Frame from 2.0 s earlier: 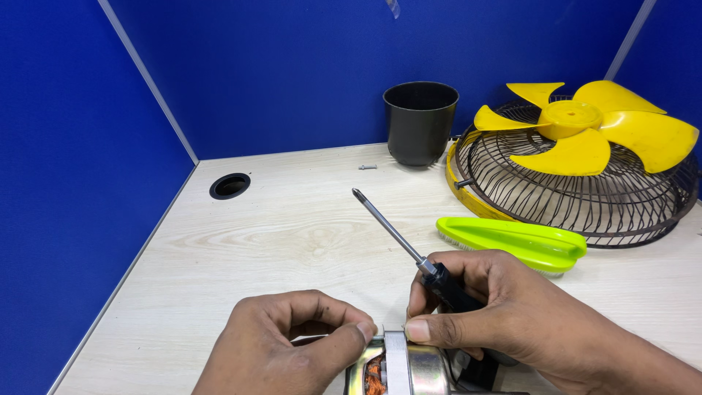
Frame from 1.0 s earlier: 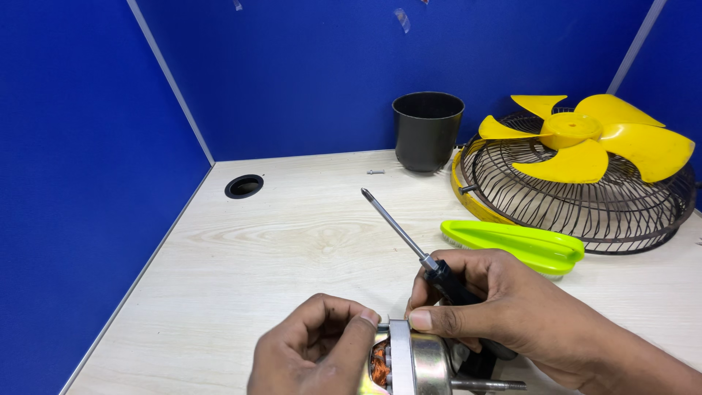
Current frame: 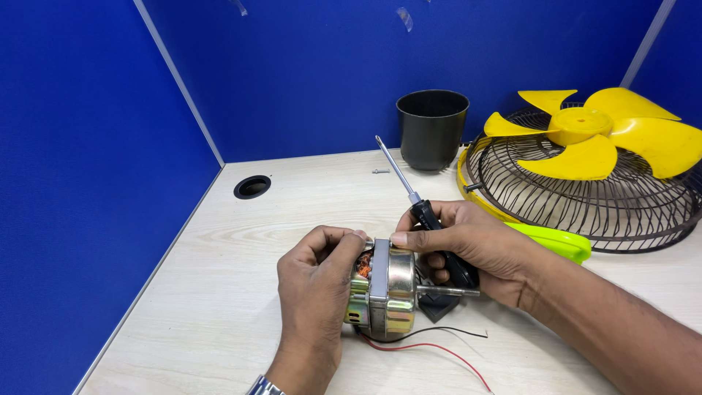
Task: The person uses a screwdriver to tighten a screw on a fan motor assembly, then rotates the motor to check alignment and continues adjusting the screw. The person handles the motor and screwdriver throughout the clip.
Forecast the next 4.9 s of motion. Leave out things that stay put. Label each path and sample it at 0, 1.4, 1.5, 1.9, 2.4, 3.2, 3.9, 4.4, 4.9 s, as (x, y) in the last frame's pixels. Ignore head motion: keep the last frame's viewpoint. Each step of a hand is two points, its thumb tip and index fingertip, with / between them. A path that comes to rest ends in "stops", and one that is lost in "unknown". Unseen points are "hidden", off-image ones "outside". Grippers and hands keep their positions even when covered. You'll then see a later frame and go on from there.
black-handled screwdriver: (420, 207) (417, 211) (418, 211) (416, 210) (416, 210) (413, 208) (412, 222) (460, 263) (477, 264)
metal fan motor: (380, 290) (379, 288) (379, 288) (378, 289) (379, 289) (378, 297) (374, 251) (358, 253) (362, 255)
left hand: (360, 230)/(367, 246) (361, 249)/(361, 252) (356, 252)/(357, 253) (355, 253)/(358, 251) (355, 250)/(357, 251) (358, 251)/(359, 252) (363, 261)/(365, 249) (342, 270)/(342, 250) (346, 271)/(342, 256)
right hand: (396, 242)/(404, 239) (391, 242)/(400, 241) (392, 241)/(399, 240) (392, 242)/(401, 241) (393, 242)/(402, 241) (395, 260)/(404, 251) (392, 259)/(397, 248) (458, 293)/(453, 257) (499, 291)/(481, 258)

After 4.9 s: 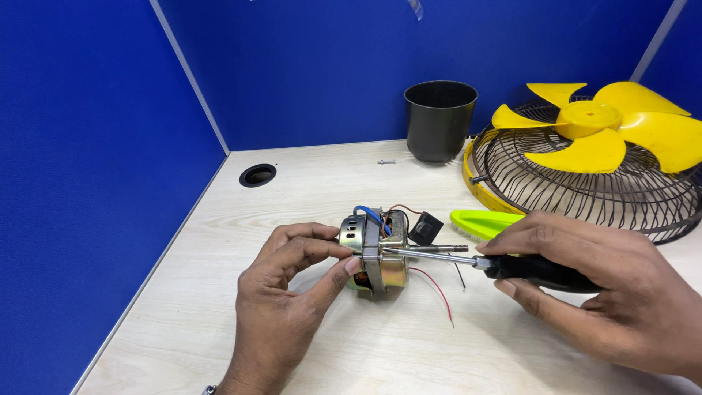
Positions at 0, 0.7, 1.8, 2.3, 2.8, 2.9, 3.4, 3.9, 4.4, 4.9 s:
right hand: (515, 293)/(497, 258) (516, 291)/(491, 260) (517, 286)/(490, 255) (518, 287)/(493, 256) (513, 291)/(482, 253) (513, 291)/(481, 251) (514, 284)/(500, 247) (518, 284)/(499, 253) stops

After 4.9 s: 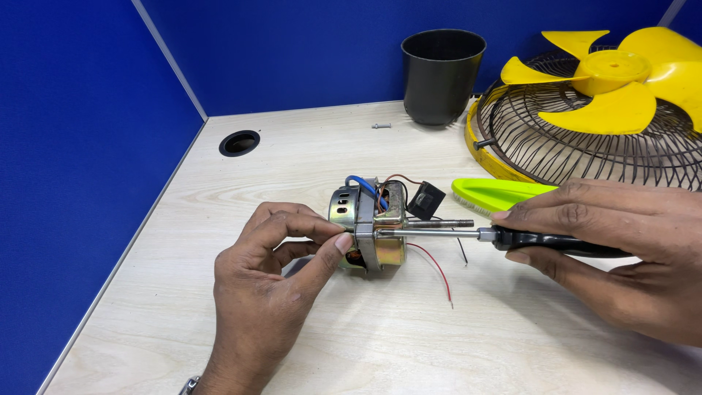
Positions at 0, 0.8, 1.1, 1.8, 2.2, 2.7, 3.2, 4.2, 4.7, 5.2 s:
left hand: (343, 242)/(339, 231) (344, 243)/(340, 235) (345, 242)/(341, 234) (343, 243)/(344, 234) (342, 241)/(343, 234) (343, 233)/(342, 229) (340, 241)/(344, 233) (335, 232)/(338, 226) (318, 225)/(322, 227) (328, 224)/(313, 216)
right hand: (525, 262)/(507, 228) (533, 262)/(505, 221) (526, 260)/(504, 215) (525, 244)/(517, 226) (518, 238)/(544, 265) (533, 257)/(516, 220) (545, 259)/(524, 234) (537, 253)/(518, 211) (538, 258)/(518, 215) (536, 262)/(516, 222)

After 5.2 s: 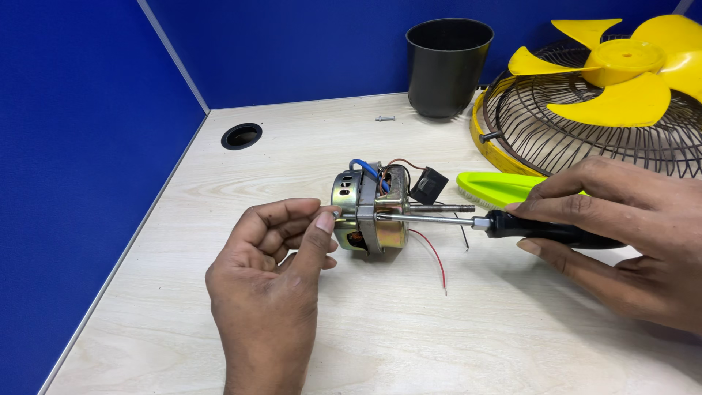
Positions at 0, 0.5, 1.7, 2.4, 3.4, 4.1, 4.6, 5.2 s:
left hand: (329, 215)/(314, 208) (329, 227)/(310, 218) (328, 220)/(290, 208) (327, 220)/(305, 215) stops
right hand: (541, 253)/(520, 212) (543, 257)/(516, 212) (543, 259)/(517, 219) (538, 235)/(517, 213) (536, 243)/(546, 213) (558, 217)/(555, 210) (551, 236)/(550, 204) (552, 197)/(548, 209)

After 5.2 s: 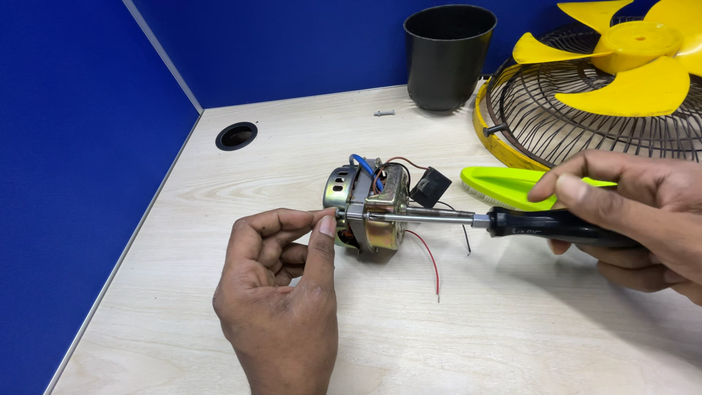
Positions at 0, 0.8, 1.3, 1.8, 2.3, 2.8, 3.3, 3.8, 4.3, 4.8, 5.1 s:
black-handled screwdriver: (503, 222) (508, 216) (506, 224) (507, 215) (509, 215) (507, 213) (503, 211) (503, 210) (501, 202) stops
left hand: (325, 222)/(304, 216) (328, 224)/(306, 217) (330, 224)/(307, 217) (330, 222)/(309, 220) (328, 231)/(309, 222) (335, 227)/(320, 218) (332, 235)/(324, 223) (337, 237)/(336, 226) (318, 237)/(303, 219) (346, 265)/(338, 232) (330, 263)/(307, 208)
right hand: (560, 192)/(555, 204) (564, 226)/(566, 206) (564, 185)/(556, 214) (571, 186)/(575, 211) (567, 223)/(573, 199) (583, 168)/(552, 194) (587, 170)/(575, 215) (579, 209)/(564, 199) (579, 167)/(569, 207) stops

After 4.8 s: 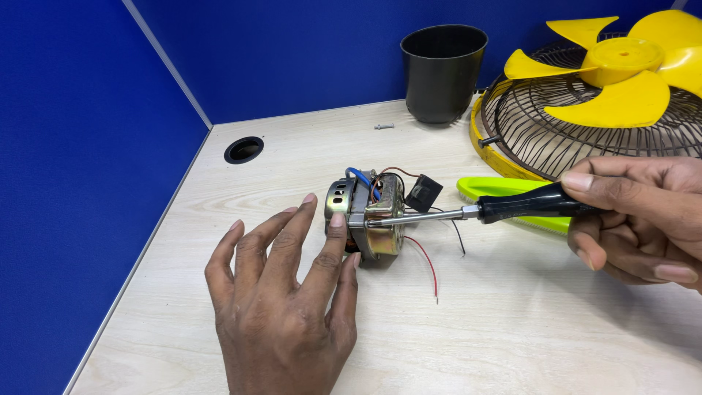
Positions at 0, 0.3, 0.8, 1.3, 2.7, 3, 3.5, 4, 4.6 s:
left hand: (347, 271)/(339, 238) (332, 268)/(309, 216) (335, 270)/(335, 232) (326, 273)/(335, 246) (310, 275)/(321, 243) (322, 275)/(334, 246) (309, 273)/(319, 253) (311, 274)/(318, 224) (317, 274)/(337, 233)
right hand: (569, 173)/(563, 211) (568, 175)/(566, 209) (566, 176)/(563, 208) (566, 177)/(563, 208) (565, 177)/(567, 209) (568, 167)/(563, 212) (576, 161)/(568, 221) (578, 198)/(571, 199) (592, 150)/(555, 202)

